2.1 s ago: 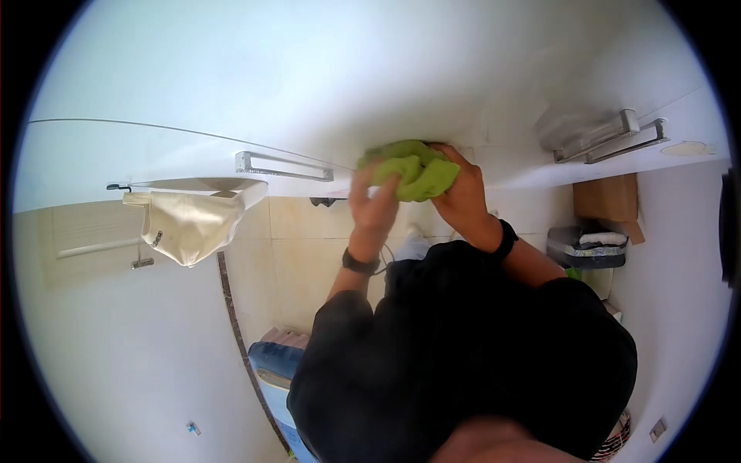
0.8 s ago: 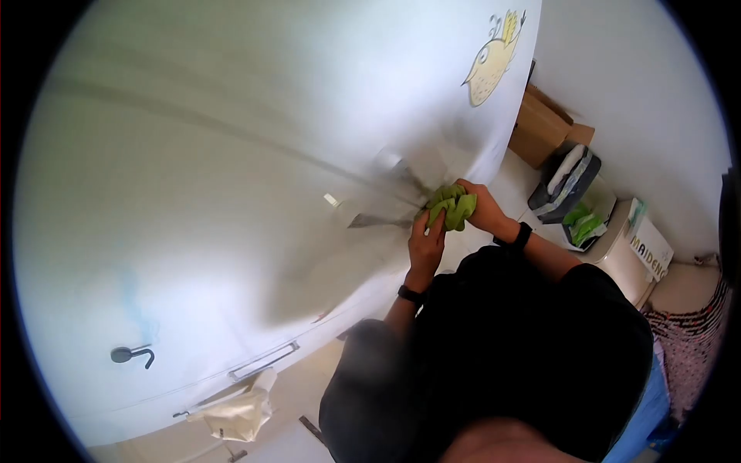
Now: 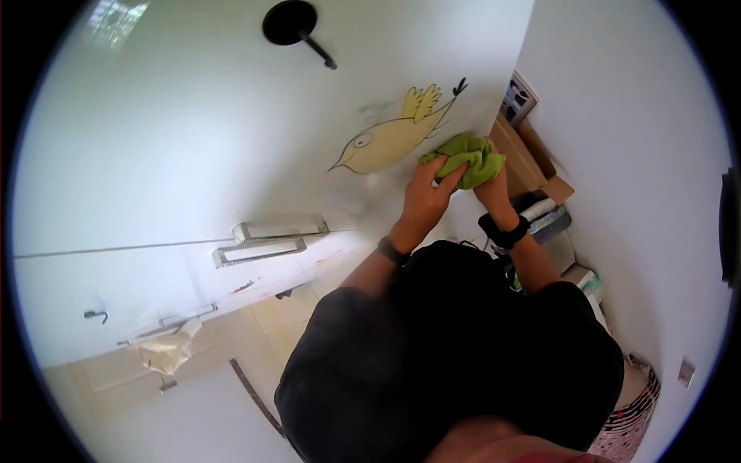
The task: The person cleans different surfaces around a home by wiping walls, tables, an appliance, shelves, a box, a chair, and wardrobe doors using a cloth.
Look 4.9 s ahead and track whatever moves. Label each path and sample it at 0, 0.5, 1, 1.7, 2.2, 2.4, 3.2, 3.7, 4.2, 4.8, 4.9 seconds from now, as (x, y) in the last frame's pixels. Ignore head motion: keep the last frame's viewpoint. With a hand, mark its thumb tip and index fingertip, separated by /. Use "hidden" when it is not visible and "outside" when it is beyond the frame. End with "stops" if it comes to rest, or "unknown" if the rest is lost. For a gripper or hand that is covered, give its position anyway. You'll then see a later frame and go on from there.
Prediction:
green cloth: (468, 160) (408, 173) (455, 159) (391, 214) (471, 278) (494, 333) (568, 426) (567, 406) (544, 395) (552, 388) (553, 386)
white MAIDENG shoe box: (596, 310) (596, 310) (596, 310) (596, 310) (596, 310) (596, 310) (596, 310) (596, 310) (584, 323) (586, 337) (588, 339)
left hand: (449, 179)/(461, 163) (395, 187)/(390, 178) (444, 179)/(437, 163) (385, 226)/(381, 213) (474, 299)/(472, 269) (488, 339)/(493, 317) (559, 429)/(560, 424) (558, 348)/(561, 344) (577, 302)/(570, 296) (578, 313)/(574, 309) (579, 320)/(576, 316)
right hand: (463, 158)/(470, 146) (401, 171)/(407, 141) (438, 164)/(452, 141) (397, 214)/(399, 203) (475, 302)/(482, 281) (487, 362)/(506, 342) (562, 433)/(575, 424) (561, 413)/(572, 406) (540, 403)/(547, 397) (547, 395)/(553, 390) (548, 394)/(555, 388)

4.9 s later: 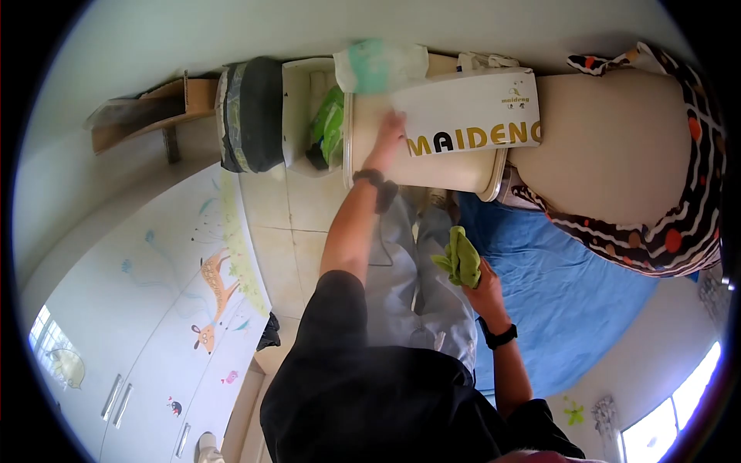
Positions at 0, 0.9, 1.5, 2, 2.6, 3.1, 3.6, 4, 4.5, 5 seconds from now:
green cloth: (462, 257) (536, 214) (650, 421) hidden hidden hidden hidden hidden outside (607, 458)
white MAIDENG shoe box: (468, 112) (456, 168) outside hidden hidden hidden hidden hidden outside outside
left hand: (401, 114)/(401, 112) (410, 206)/(353, 151) outside/(319, 456) unknown
right hand: (463, 277)/(468, 257) (524, 246)/(547, 214) unknown

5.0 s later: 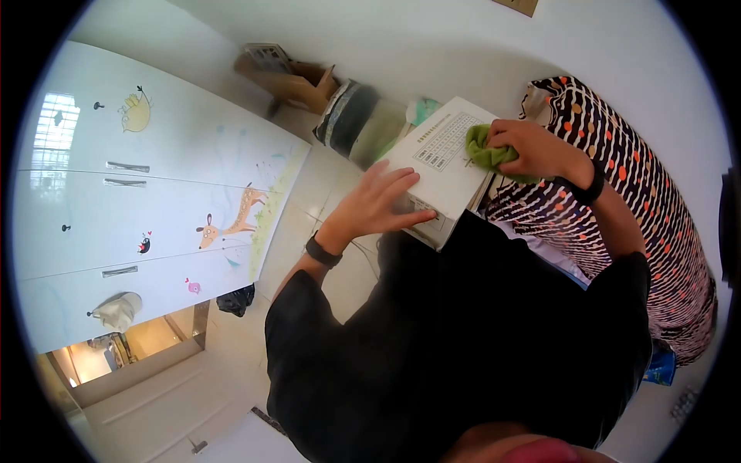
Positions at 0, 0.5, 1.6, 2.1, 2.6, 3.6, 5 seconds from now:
green cloth: (490, 149) (444, 160) (399, 87) (385, 15) outside (400, 144) (429, 156)
white MAIDENG shoe box: (441, 168) (461, 189) (386, 13) (367, 33) (389, 53) (391, 121) (453, 130)
left hand: (413, 210)/(429, 210) (419, 222)/(438, 214) (315, 89)/(360, 72) (313, 91)/(361, 78) (333, 98)/(375, 93) (355, 118)/(352, 116) (418, 172)/(421, 156)
right hand: (504, 167)/(498, 154) (465, 183)/(446, 166) (384, 110)/(392, 87) (379, 43)/(381, 7) outside (397, 140)/(404, 133) (422, 172)/(423, 156)

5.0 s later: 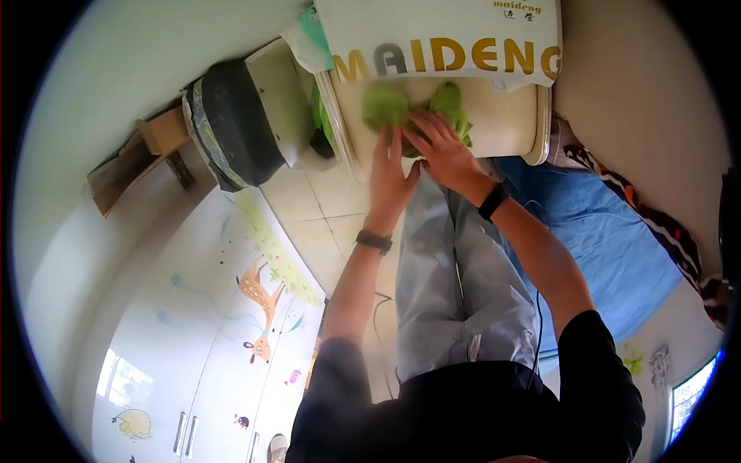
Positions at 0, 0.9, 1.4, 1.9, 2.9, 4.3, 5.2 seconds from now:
green cloth: (415, 113) (390, 135) (461, 126) (510, 269) (225, 412) (150, 409) (185, 427)
left hand: (419, 163)/(400, 128) (388, 154)/(381, 138) (453, 138)/(453, 125) (501, 263)/(495, 253) (226, 413)/(213, 409) (160, 413)/(150, 415) (194, 428)/(187, 432)
right hand: (426, 153)/(406, 126) (409, 148)/(394, 134) (480, 145)/(472, 127) (509, 264)/(510, 247) (229, 411)/(213, 408) (151, 403)/(148, 411) (182, 423)/(182, 430)

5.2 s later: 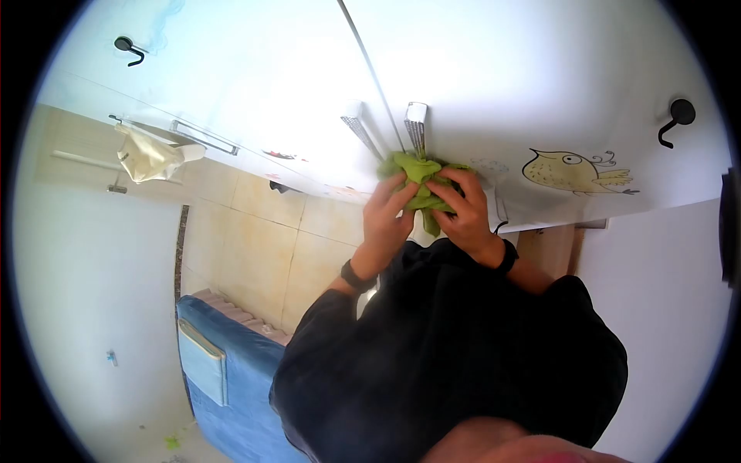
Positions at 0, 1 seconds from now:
green cloth: (424, 185) (407, 185)
left hand: (405, 199)/(413, 184) (384, 195)/(399, 182)
right hand: (440, 204)/(429, 183) (413, 204)/(415, 185)

